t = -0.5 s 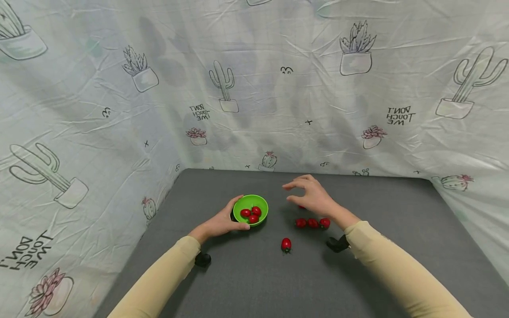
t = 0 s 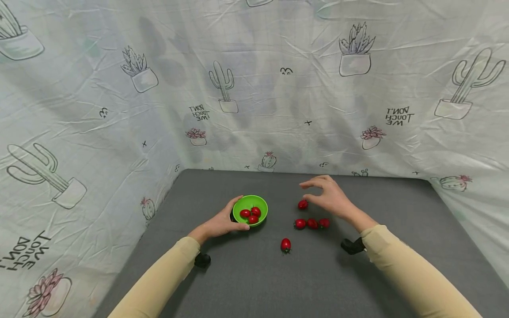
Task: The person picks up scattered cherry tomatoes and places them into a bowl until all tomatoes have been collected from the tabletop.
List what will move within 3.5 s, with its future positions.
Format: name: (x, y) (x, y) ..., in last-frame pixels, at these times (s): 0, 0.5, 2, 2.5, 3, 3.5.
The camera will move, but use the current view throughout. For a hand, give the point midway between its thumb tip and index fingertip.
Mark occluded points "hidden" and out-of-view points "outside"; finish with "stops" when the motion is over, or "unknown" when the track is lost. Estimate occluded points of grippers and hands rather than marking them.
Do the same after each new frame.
right hand: (300, 192) (320, 188) (326, 201) stops

